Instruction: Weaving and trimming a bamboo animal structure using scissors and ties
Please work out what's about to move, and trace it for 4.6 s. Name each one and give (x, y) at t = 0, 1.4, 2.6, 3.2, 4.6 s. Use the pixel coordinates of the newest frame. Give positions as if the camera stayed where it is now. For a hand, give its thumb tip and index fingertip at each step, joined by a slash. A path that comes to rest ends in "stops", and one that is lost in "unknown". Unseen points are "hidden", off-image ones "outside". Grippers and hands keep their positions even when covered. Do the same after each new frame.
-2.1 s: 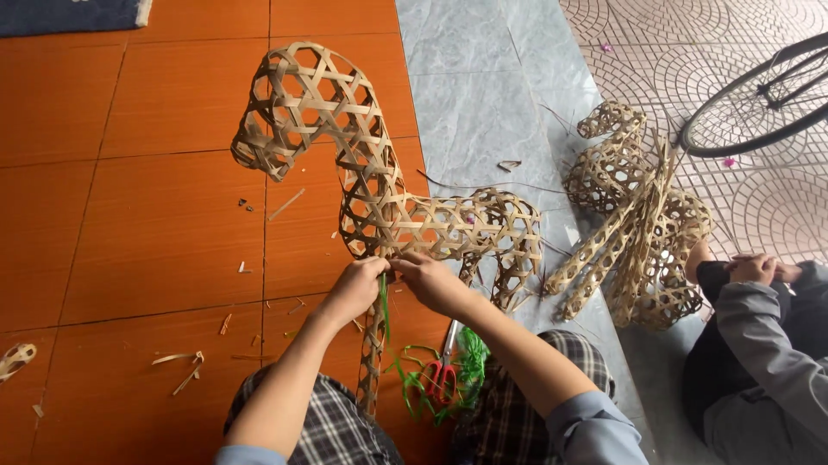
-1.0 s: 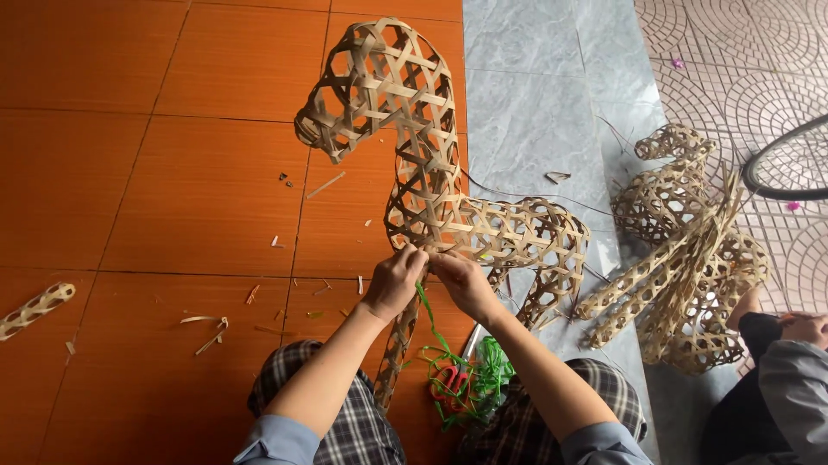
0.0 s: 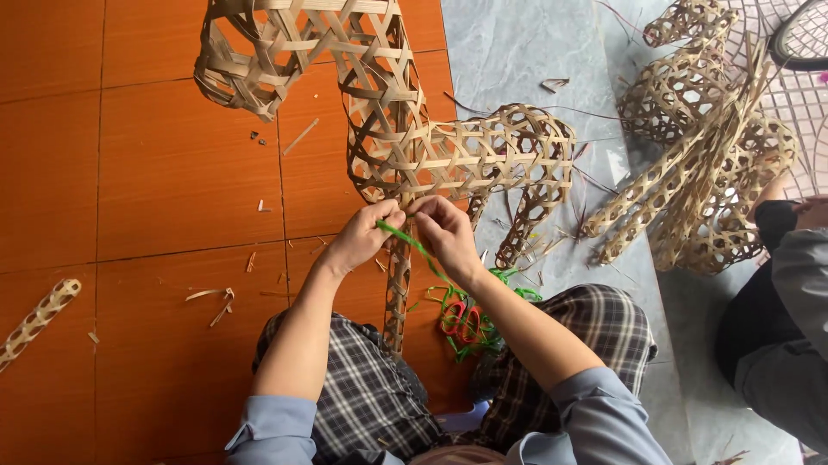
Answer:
woven bamboo horse frame: (404, 142) (378, 129) (396, 145) (382, 161) (380, 161)
green plastic tie ribbon: (417, 248) (413, 242) (422, 191) (419, 208) (453, 296)
left hand: (402, 214)/(395, 232) (398, 209)/(407, 211) (414, 205)/(422, 177) (408, 208)/(416, 196) (404, 206)/(406, 181)
right hand: (420, 218)/(417, 219) (409, 222)/(420, 233) (427, 213)/(425, 205) (429, 190)/(427, 192) (415, 212)/(411, 203)

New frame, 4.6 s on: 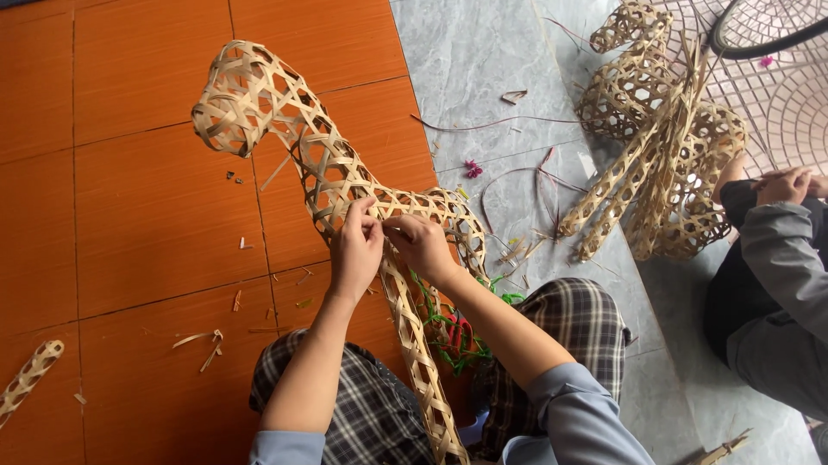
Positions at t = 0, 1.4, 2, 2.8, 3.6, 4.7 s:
woven bamboo horse frame: (347, 187) (339, 187) (332, 200) (337, 192) (235, 181) (267, 183)
red-handled scissors: (458, 328) (458, 328) (458, 328) (461, 314) (520, 369) (552, 199)
green plastic tie ribbon: (433, 310) (411, 269) (405, 230) (416, 237) (361, 243) (390, 273)
left hand: (375, 228)/(374, 204) (365, 245)/(369, 253) (357, 223)/(362, 231) (361, 220)/(365, 230) (248, 203)/(254, 209) (246, 228)/(244, 250)
right hand: (388, 233)/(382, 224) (377, 216)/(384, 205) (448, 358)/(450, 358) (452, 325)/(463, 328) (532, 367)/(513, 367) (553, 212)/(553, 192)

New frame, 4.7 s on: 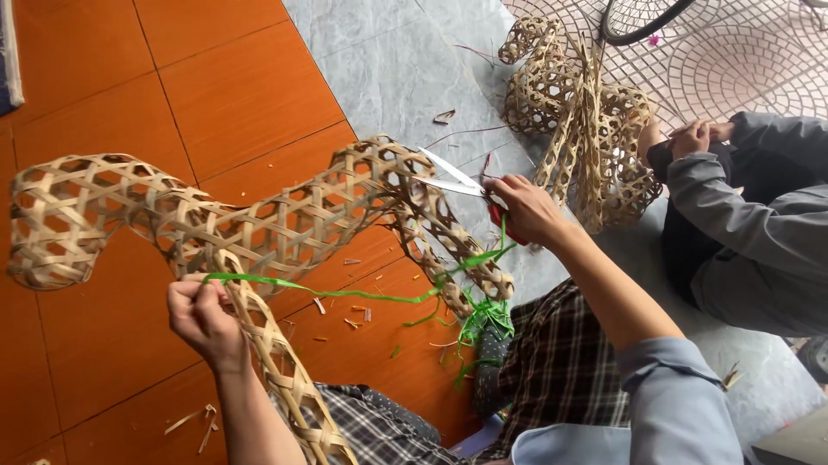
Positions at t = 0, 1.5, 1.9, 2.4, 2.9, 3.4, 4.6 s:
woven bamboo horse frame: (222, 239) (296, 255) (297, 259) (288, 268) (328, 316) (329, 319) (139, 239)
red-handled scissors: (481, 194) (390, 287) (383, 285) (436, 331) (481, 212) stops
green plastic tie ribbon: (356, 294) (371, 252) (382, 247) (380, 267) (409, 311) (435, 295) (431, 247)
left hand: (210, 284)/(212, 305) (345, 262)/(350, 271) (344, 259)/(351, 266) (348, 264)/(346, 274) (373, 260)/(375, 266) (318, 291)/(308, 285) (148, 282)/(124, 286)
right hand: (492, 207)/(487, 189) (377, 273)/(369, 269) (372, 283)/(368, 279) (409, 339)/(414, 325) (440, 308)/(432, 303) (418, 339)/(409, 330) (460, 264)/(451, 258)

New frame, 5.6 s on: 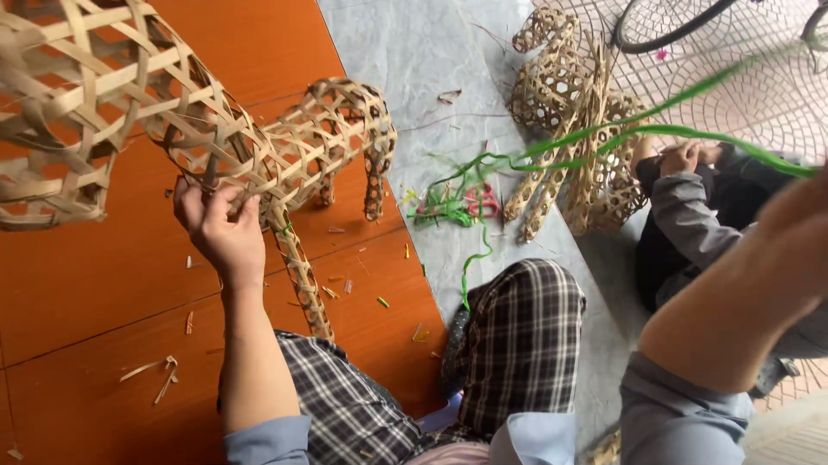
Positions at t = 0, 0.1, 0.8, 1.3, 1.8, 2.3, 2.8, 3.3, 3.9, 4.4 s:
woven bamboo horse frame: (239, 149) (240, 148) (270, 153) (255, 163) (244, 176) (244, 146) (249, 162) (245, 161) (246, 155) (266, 149)
green plastic tie ribbon: (584, 197) (608, 193) (464, 251) (469, 266) (525, 243) (530, 172) (512, 213) (446, 256) stops
thin yellow-green tie: hidden hidden hidden hidden hidden hidden hidden (408, 253) (412, 259) (349, 214)
left hand: (252, 196)/(239, 193) (254, 194)/(238, 189) (271, 194)/(256, 194) (238, 203)/(223, 203) (233, 197)/(217, 201) (269, 189)/(252, 189) (270, 200)/(251, 199) (270, 205)/(250, 203) (277, 206)/(255, 200) (307, 214)/(286, 198)

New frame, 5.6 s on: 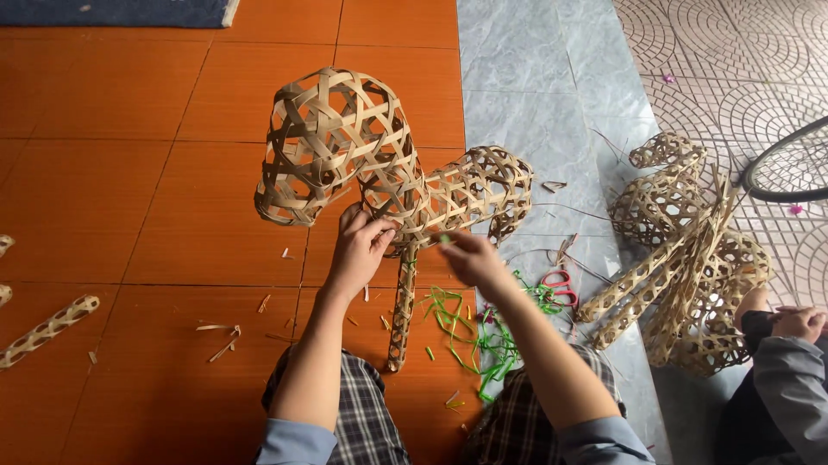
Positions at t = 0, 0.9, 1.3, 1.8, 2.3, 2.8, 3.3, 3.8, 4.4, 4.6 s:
woven bamboo horse frame: (395, 187) (398, 191) (401, 198) (410, 192) (428, 198) (421, 203) (412, 201) (414, 207) (414, 211) (415, 215)
thin yellow-green tie: (442, 245) (405, 245) (406, 246) (417, 225) (414, 227) (421, 228) (418, 229) (405, 222) (411, 235) (412, 236)
left hand: (391, 233)/(392, 230) (399, 226)/(392, 227) (403, 224)/(394, 223) (414, 228)/(404, 224) (398, 228)/(397, 229) (405, 211)/(414, 221) (375, 214)/(403, 202) (388, 221)/(385, 211) (400, 213)/(411, 200) (400, 210)/(398, 183)
right hand: (443, 248)/(437, 238) (405, 244)/(411, 251) (405, 248)/(414, 258) (434, 235)/(424, 226) (421, 225)/(424, 205) (420, 234)/(415, 215) (412, 236)/(407, 213) (417, 234)/(415, 219) (415, 241)/(407, 223) (416, 241)/(407, 224)

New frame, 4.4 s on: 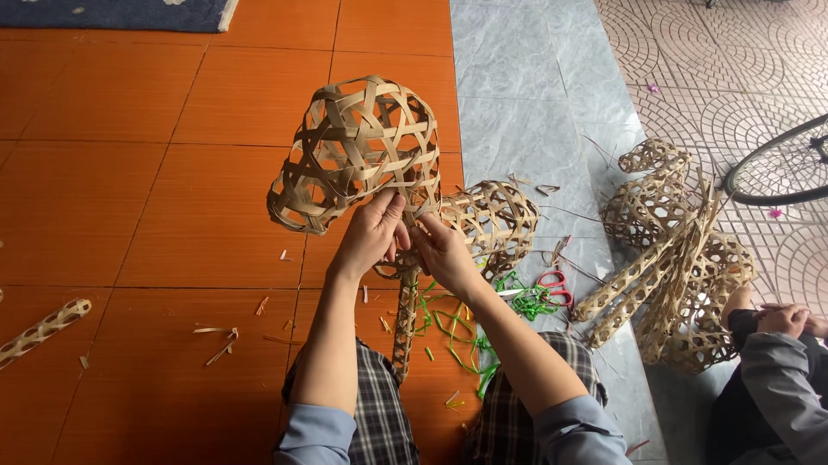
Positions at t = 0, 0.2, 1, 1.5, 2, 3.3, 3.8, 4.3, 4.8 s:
thin yellow-green tie: (411, 222) (413, 223) (416, 260) hidden hidden (423, 199) (422, 201) (407, 197) (413, 198)
left hand: (402, 200)/(412, 189) (402, 197)/(400, 172) (397, 195)/(403, 219) (404, 194)/(405, 216) (403, 195)/(405, 215) (417, 200)/(421, 219) (413, 192)/(427, 227) (398, 201)/(396, 202) (406, 206)/(407, 203)
right hand: (415, 230)/(406, 213) (416, 230)/(407, 213) (433, 267)/(428, 271) (524, 457)/(531, 448) outside/(550, 463) (430, 204)/(434, 205) (421, 205)/(408, 211) (415, 199)/(405, 200) (414, 208)/(409, 212)

